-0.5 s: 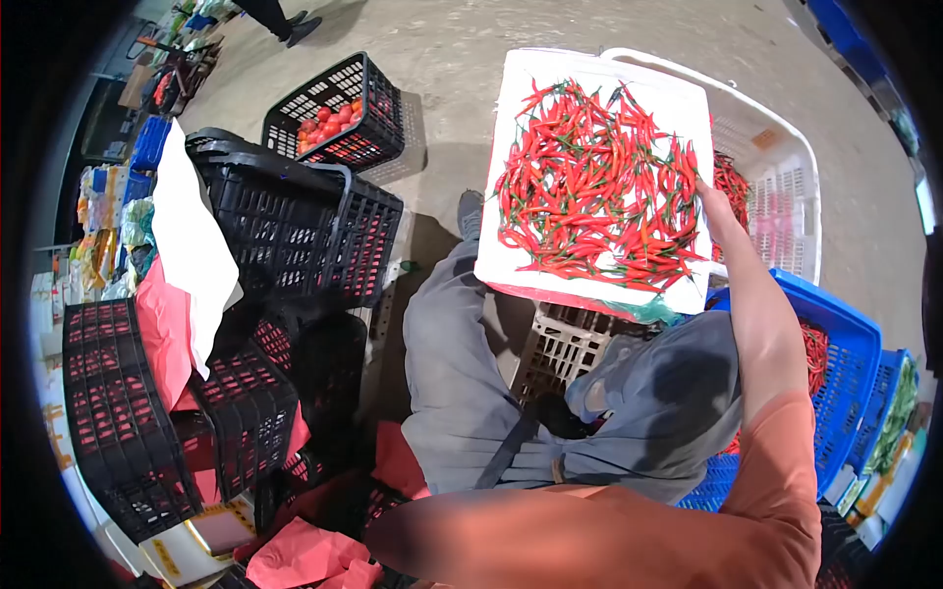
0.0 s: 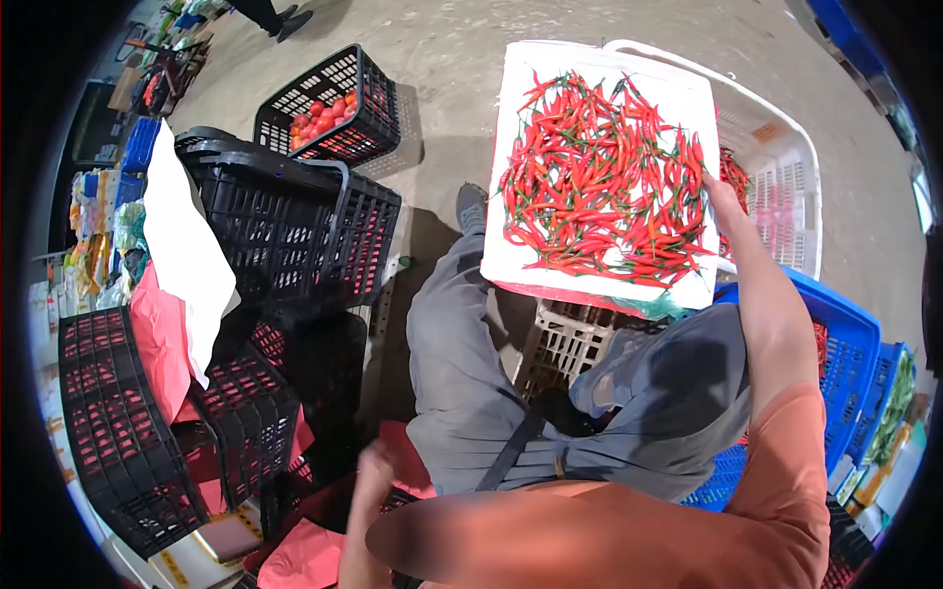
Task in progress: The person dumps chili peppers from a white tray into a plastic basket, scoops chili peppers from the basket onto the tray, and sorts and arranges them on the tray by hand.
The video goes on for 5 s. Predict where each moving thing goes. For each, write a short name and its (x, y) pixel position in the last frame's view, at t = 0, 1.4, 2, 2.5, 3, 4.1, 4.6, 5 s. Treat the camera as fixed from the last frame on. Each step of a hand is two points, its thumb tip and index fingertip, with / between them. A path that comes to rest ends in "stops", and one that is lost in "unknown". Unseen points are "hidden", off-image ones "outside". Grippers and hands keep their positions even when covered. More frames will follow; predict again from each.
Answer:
single red chili pepper: hidden (545, 235) (543, 235) (487, 258) hidden hidden hidden hidden
left hand: (392, 460)/(394, 457) (542, 233)/(540, 230) (529, 223)/(539, 218) (481, 253)/(485, 240) (446, 538)/(446, 535) (453, 524)/(449, 522) (458, 213)/(454, 206) (498, 176)/(493, 187)
right hand: (701, 170)/(691, 177) (700, 176)/(691, 185) (701, 175)/(690, 182) (700, 175)/(690, 183) (699, 172)/(690, 179) (700, 174)/(692, 184) (701, 208)/(702, 215) (705, 200)/(708, 208)

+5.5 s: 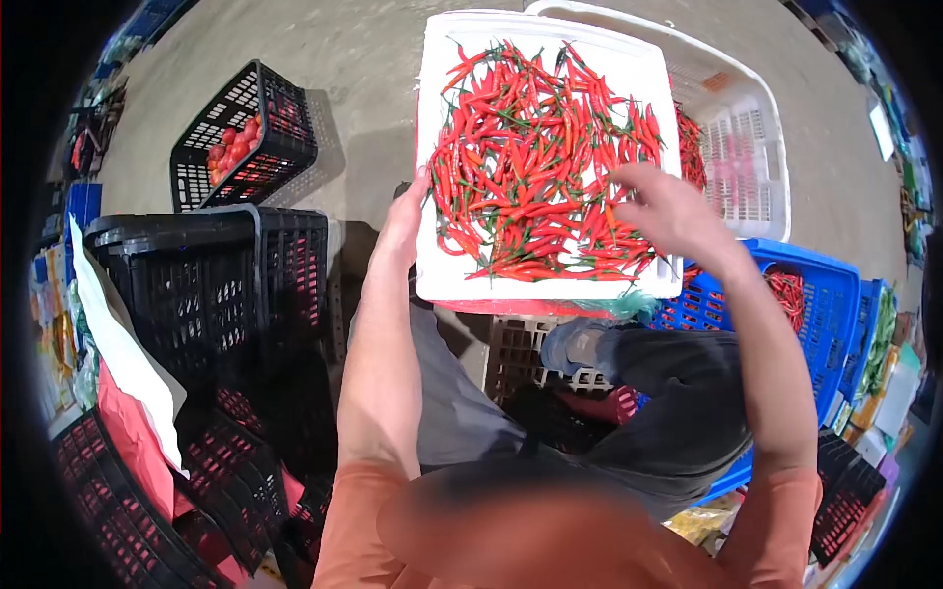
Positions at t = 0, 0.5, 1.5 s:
right hand: (617, 210)/(616, 183) (588, 258)/(563, 226) (556, 255)/(554, 238)

